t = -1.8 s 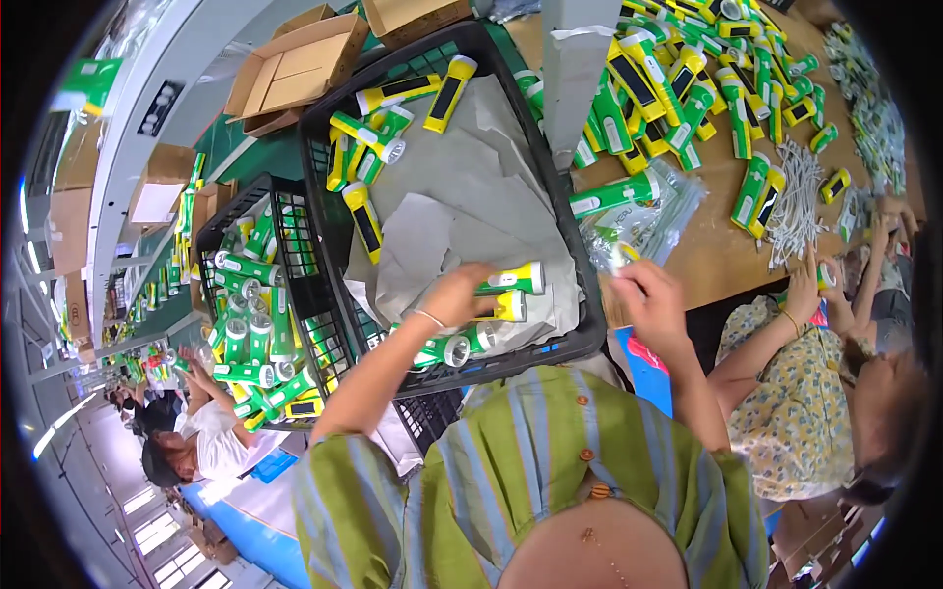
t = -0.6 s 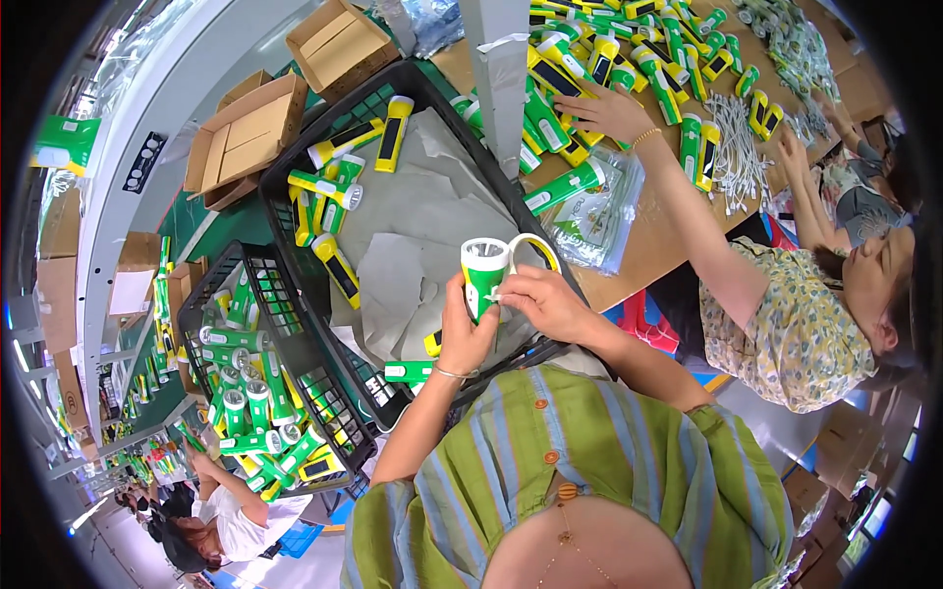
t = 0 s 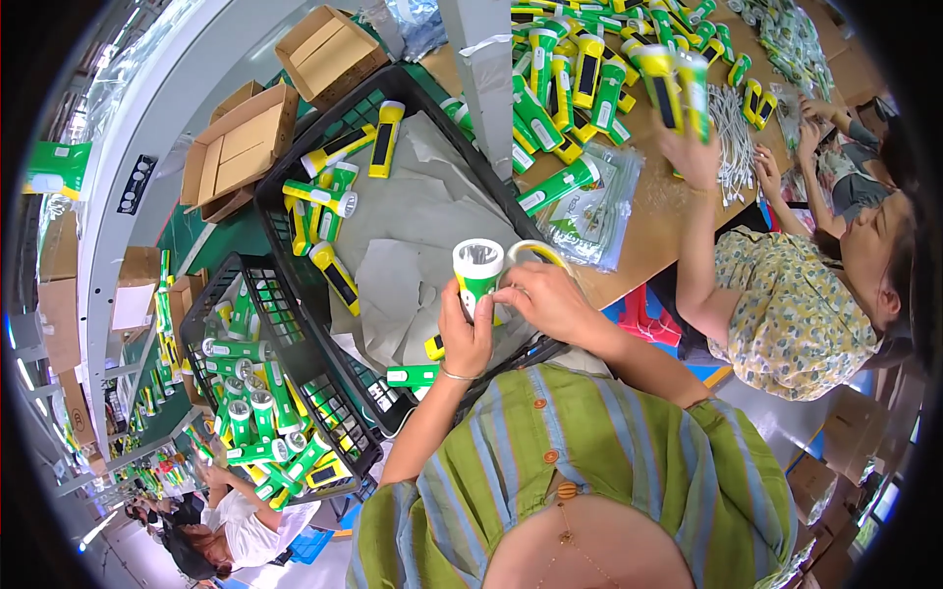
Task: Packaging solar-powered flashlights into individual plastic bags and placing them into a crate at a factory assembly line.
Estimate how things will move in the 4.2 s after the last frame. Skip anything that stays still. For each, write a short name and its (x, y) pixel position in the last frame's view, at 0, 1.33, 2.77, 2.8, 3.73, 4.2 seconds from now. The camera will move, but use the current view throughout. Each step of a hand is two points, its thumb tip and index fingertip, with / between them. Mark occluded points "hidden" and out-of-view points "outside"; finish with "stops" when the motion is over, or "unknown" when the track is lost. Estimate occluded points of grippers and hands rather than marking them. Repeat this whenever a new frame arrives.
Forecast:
roll of tape with yellow core: (538, 262) (666, 228) (519, 259) (521, 260) (650, 229) (633, 218)
green and yellow flashlight: (477, 283) (653, 123) stops
green and yellow flashlight: (438, 346) hidden (479, 275) (479, 273) (605, 138) (532, 111)
left hand: (490, 299)/(467, 275) (655, 130)/(643, 133) (489, 292)/(469, 269) (488, 293)/(468, 268) (612, 129)/(586, 118) (537, 273)/(534, 271)
right hand: (500, 296)/(510, 289) (665, 237)/(668, 243) (502, 291)/(505, 286) (503, 289)/(505, 283) (638, 245)/(639, 244) (638, 232)/(635, 237)

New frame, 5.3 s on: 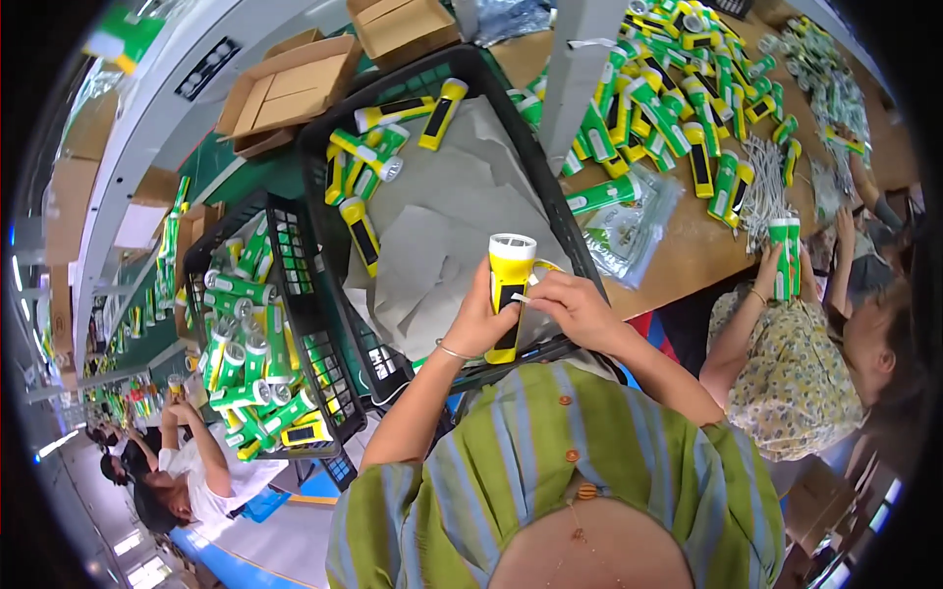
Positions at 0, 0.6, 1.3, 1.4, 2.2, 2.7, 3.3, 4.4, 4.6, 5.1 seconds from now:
roll of tape with yellow core: (547, 271) (549, 265) (562, 262) (588, 265) (656, 256) (654, 257) (537, 213) (585, 230) (589, 238) (692, 237)
green and yellow flashlight: (507, 297) (515, 284) (526, 267) (525, 267) (624, 198) (621, 88) stops
green and yellow flashlight: (365, 155) (365, 155) (365, 155) (365, 155) (365, 155) (365, 155) (461, 234) (518, 238) (535, 251) (639, 230)
left hand: (514, 304)/(499, 251) (512, 281)/(518, 249) (529, 282)/(515, 246) (525, 287)/(509, 251) (631, 180)/(614, 167) (490, 215)/(497, 202) (443, 219)/(469, 201) (522, 256)/(503, 225) (544, 268)/(533, 229) (642, 214)/(635, 191)
right hand: (535, 301)/(532, 297) (550, 283)/(546, 281) (540, 287)/(544, 282) (541, 282)/(554, 280) (648, 273)/(650, 273) (649, 267)/(653, 266) (543, 238)/(540, 236) (535, 249)/(553, 245) (551, 259)/(565, 253) (655, 259)/(658, 257)

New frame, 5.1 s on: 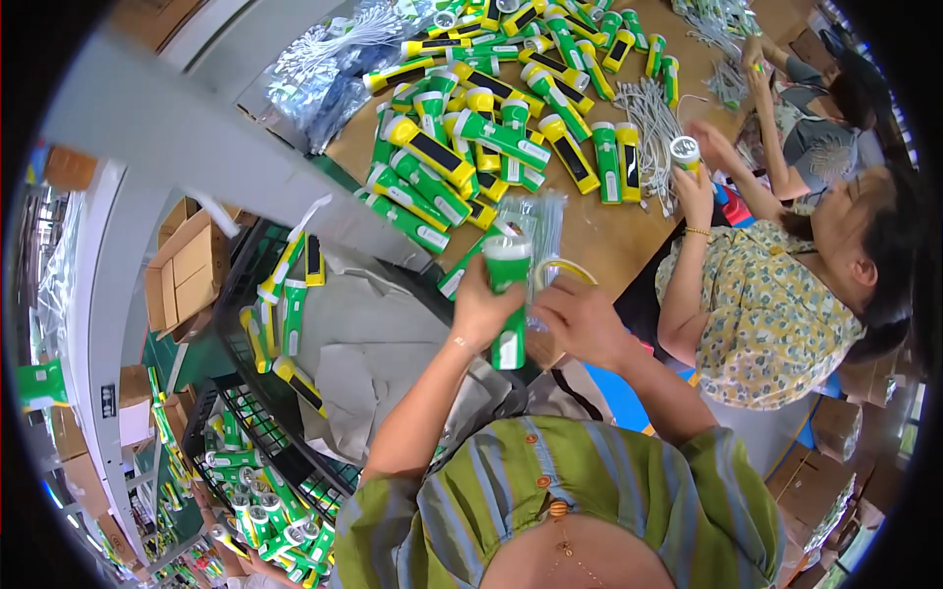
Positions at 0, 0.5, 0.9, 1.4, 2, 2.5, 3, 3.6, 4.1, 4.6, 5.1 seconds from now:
roll of tape with yellow core: (566, 280) (573, 271) (521, 290) (434, 370) (432, 380) (454, 364) (507, 324) (538, 295) (393, 332) (420, 339) (450, 338)
green and yellow flashlight: (406, 462) (406, 462) (406, 462) (371, 444) (392, 415) (401, 405) (474, 319) (439, 243) stops
green and yellow flashlight: (507, 300) (462, 95) (461, 99) (460, 105) (458, 115) stops
green and yellow flashlight: (292, 317) (292, 317) (292, 317) (292, 317) (292, 317) (292, 317) (292, 317) (297, 305) (377, 369) (377, 371) (402, 385)
left hand: (508, 276)/(494, 251) (479, 85)/(450, 88) (388, 418)/(384, 412) (409, 434)/(392, 412) (432, 418)/(400, 385) (425, 411)/(402, 389) (482, 298)/(464, 276) (313, 320)/(293, 309) (392, 367)/(361, 333) (397, 381)/(377, 359) (422, 381)/(402, 348)
right hand: (531, 327)/(536, 320) (568, 293)/(575, 293) (525, 308)/(533, 311) (449, 398)/(450, 396) (427, 408)/(425, 403) (432, 401)/(439, 389) (510, 353)/(515, 348) (536, 306)/(540, 304) (400, 361)/(398, 358) (403, 376)/(405, 367) (437, 376)/(442, 365)

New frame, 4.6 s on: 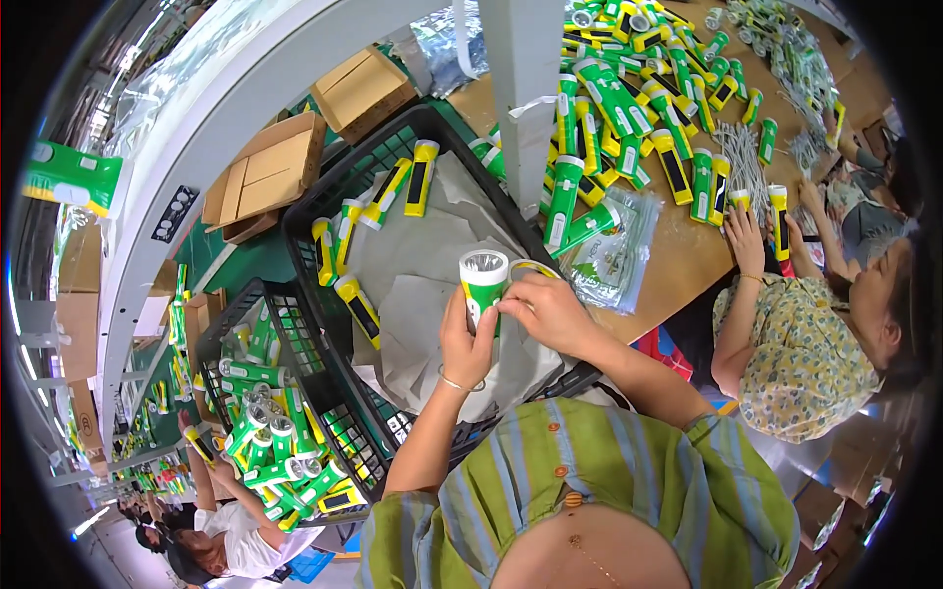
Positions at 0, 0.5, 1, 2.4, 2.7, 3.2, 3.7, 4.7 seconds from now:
roll of tape with yellow core: (533, 275) (564, 281) (639, 271) (522, 287) (541, 283) (622, 273) (668, 259) (521, 267)
green and yellow flashlight: (483, 294) (512, 312) (560, 173) hidden hidden hidden hidden hidden
green and yellow flashlight: (359, 311) (359, 311) (359, 311) (488, 303) (491, 299) (560, 299) (649, 202) (663, 170)
green and yellow flashlight: (346, 236) (346, 236) (346, 236) (346, 236) (346, 236) (346, 236) (346, 236) (435, 291)
left hand: (495, 313)/(480, 287) (525, 316)/(511, 282) (583, 167)/(544, 156) (497, 326)/(473, 278) (500, 319)/(478, 290) (582, 297)/(567, 257) (666, 190)/(639, 172) (456, 287)/(439, 263)
right hand: (505, 308)/(508, 300) (543, 314)/(548, 306) (634, 287)/(637, 285) (510, 316)/(507, 313) (512, 312)/(520, 307) (601, 305)/(601, 298) (667, 262)/(668, 271) (526, 295)/(526, 293)

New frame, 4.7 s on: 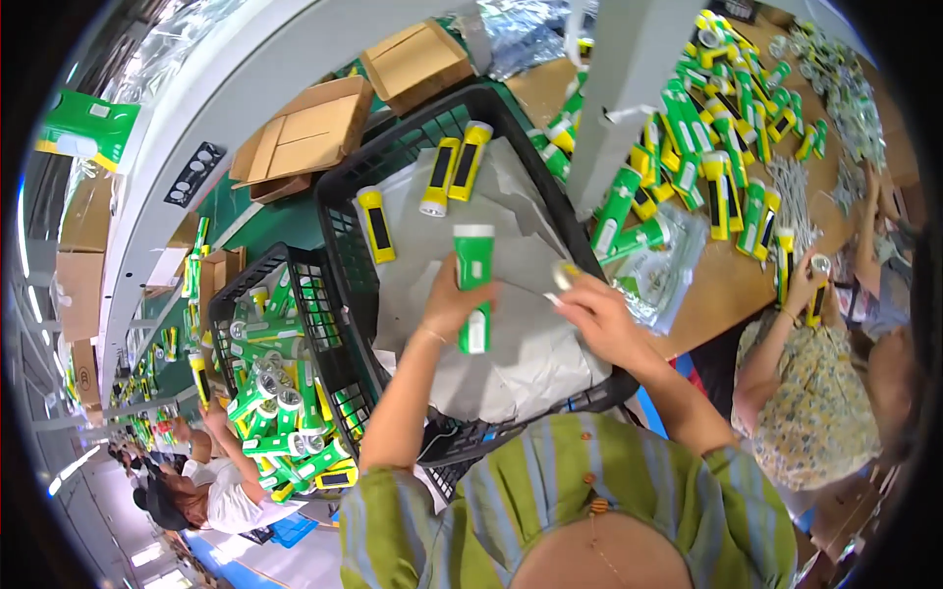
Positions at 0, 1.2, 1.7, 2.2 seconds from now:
roll of tape with yellow core: (567, 277) (617, 308) (697, 289) (695, 271)
green and yellow flashlight: (473, 289) (561, 328) (649, 201) (659, 147)
left hand: (493, 285)/(477, 256) (573, 337)/(567, 300) (664, 180)/(649, 173) (519, 257)/(515, 243)
right hand: (568, 308)/(569, 305) (591, 337)/(596, 329) (684, 312)/(686, 311) (690, 285)/(694, 286)

